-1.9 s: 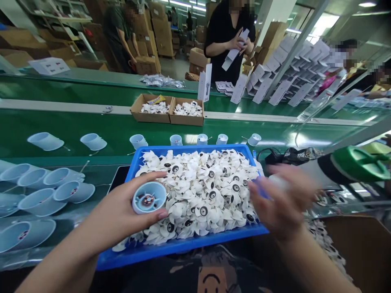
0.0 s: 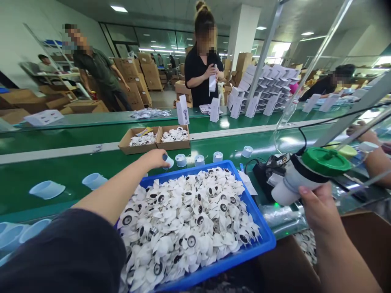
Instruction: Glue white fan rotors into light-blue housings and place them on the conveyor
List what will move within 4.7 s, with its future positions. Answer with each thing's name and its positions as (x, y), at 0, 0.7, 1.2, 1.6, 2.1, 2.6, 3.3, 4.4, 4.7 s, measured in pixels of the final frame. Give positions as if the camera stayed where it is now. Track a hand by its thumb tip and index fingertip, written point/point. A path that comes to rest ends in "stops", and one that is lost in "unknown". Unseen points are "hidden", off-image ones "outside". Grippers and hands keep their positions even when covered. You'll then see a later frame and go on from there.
glue bottle with green lid: (305, 173) (229, 143) (221, 162) (282, 167) (281, 184) (281, 184) (281, 184) (290, 195) (310, 208)
light-blue housing: (168, 162) (199, 236) (209, 238) (149, 225) (146, 232) (163, 221) (188, 224) (172, 168) (172, 168)
light-blue housing: (143, 178) (143, 178) (143, 178) (143, 178) (143, 178) (143, 178) (143, 178) (146, 161) (146, 159)
left hand: (171, 162)/(167, 156) (211, 247)/(207, 212) (223, 253)/(216, 222) (165, 235)/(161, 201) (156, 241)/(155, 205) (159, 237)/(162, 203) (187, 233)/(185, 208) (179, 161)/(176, 158) (153, 161)/(147, 155)
right hand: (297, 185)/(302, 168) (238, 127)/(209, 130) (221, 145)/(210, 139) (284, 168)/(298, 152) (199, 202)/(197, 202) (199, 205)/(195, 197) (186, 226)/(182, 218) (285, 201)/(287, 190) (307, 223)/(284, 192)

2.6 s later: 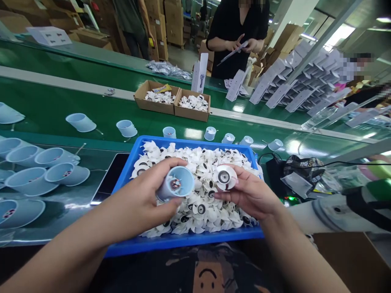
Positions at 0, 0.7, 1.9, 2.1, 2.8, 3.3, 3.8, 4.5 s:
glue bottle with green lid: (345, 212) (345, 212) (313, 198) (338, 216) hidden hidden (334, 177) (334, 177)
light-blue housing: (177, 183) (200, 193) (185, 136) stops
light-blue housing: (169, 133) (169, 133) (170, 118) (170, 116) (229, 226) (232, 223) (147, 183) (168, 187)
left hand: (182, 197)/(186, 166) (210, 203)/(215, 179) (198, 131)/(195, 127) (176, 121)/(169, 113) (230, 233)/(231, 209) (239, 239)/(235, 205) (162, 193)/(157, 170) (170, 201)/(175, 167)
right hand: (225, 180)/(218, 171) (209, 196)/(208, 187) (310, 202)/(310, 192) (338, 230)/(311, 193) unknown

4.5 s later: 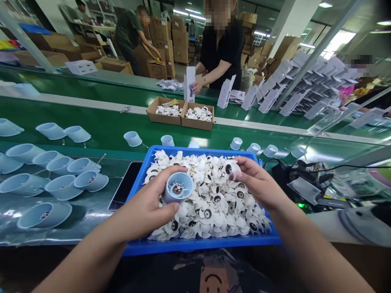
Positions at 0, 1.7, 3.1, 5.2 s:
glue bottle with green lid: (354, 226) (362, 204) (325, 181) (359, 198)
light-blue housing: (178, 188) (224, 147) stops
light-blue housing: (167, 141) (176, 157) (169, 182) (209, 147)
light-blue housing: (133, 138) (133, 138) (133, 138) (167, 141)
left hand: (180, 201)/(184, 171) (179, 169)/(178, 144) (182, 193)/(175, 167) (175, 137)/(170, 134)
right hand: (231, 171)/(226, 166) outside/(324, 166) (272, 173)/(268, 159) (336, 202)/(346, 187)

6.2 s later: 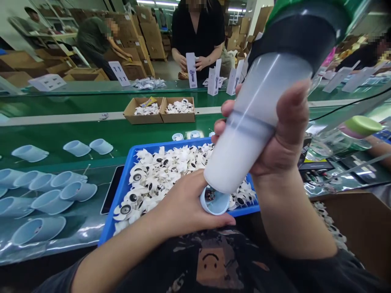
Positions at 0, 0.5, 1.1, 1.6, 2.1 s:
glue bottle with green lid: (266, 102) (264, 117) (297, 159) stops
light-blue housing: (214, 199) (212, 208) (156, 198) (155, 196) (154, 193)
left hand: (233, 221)/(225, 185) (226, 230)/(226, 186) (168, 215)/(172, 178) (169, 214)/(173, 178) (171, 208)/(172, 182)

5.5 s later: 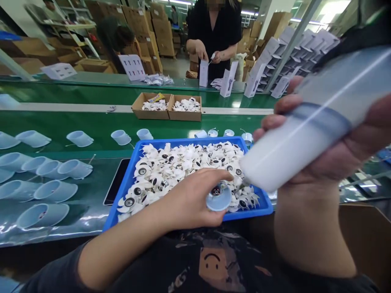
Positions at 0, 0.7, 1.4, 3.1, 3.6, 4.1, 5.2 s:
glue bottle with green lid: hidden (283, 126) (280, 127) (280, 127) (315, 164) (338, 188) (288, 114)
light-blue housing: (218, 196) (228, 201) (180, 170) (156, 175) (188, 139) (197, 131) (197, 131)
light-blue housing: (145, 135) (145, 135) (145, 135) (145, 135) (145, 135) (169, 134) (212, 202)
left hand: (221, 210)/(233, 182) (239, 213)/(232, 194) (186, 183)/(186, 164) (170, 188)/(167, 156) (196, 150)/(194, 131) (180, 129)/(177, 127) (227, 214)/(222, 191)

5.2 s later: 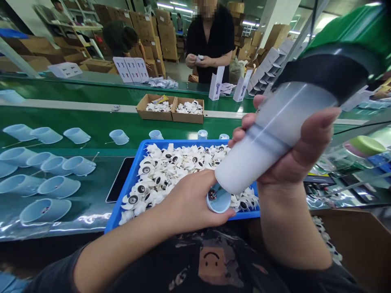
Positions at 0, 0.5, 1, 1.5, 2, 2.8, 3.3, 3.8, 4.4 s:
glue bottle with green lid: (290, 118) (279, 122) (321, 159) (321, 159) (321, 159) (321, 159) (321, 159) (321, 163) (361, 139)
light-blue housing: (218, 199) (217, 197) (165, 184) (158, 190) (180, 177) (200, 183) (211, 173) (211, 132) (211, 132)
light-blue housing: (156, 135) (156, 135) (156, 135) (156, 135) (156, 135) (156, 135) (156, 135) (176, 140) (195, 145)
white fan rotor: hidden hidden hidden hidden (214, 165) (212, 170) (211, 173) hidden hidden
left hand: (231, 211)/(226, 190) (229, 216)/(228, 185) (179, 194)/(176, 170) (173, 200)/(170, 175) (186, 189)/(187, 166) (204, 193)/(208, 171) (211, 188)/(213, 161) (208, 132)/(205, 127) (186, 160)/(184, 135)
right hand: (325, 97)/(259, 102) (320, 101)/(267, 103) (224, 173)/(216, 162) (215, 162)/(208, 162) (219, 170)/(212, 165) (205, 185)/(205, 181) (219, 194)/(221, 180) (308, 175)/(310, 167) (382, 147)/(323, 135)

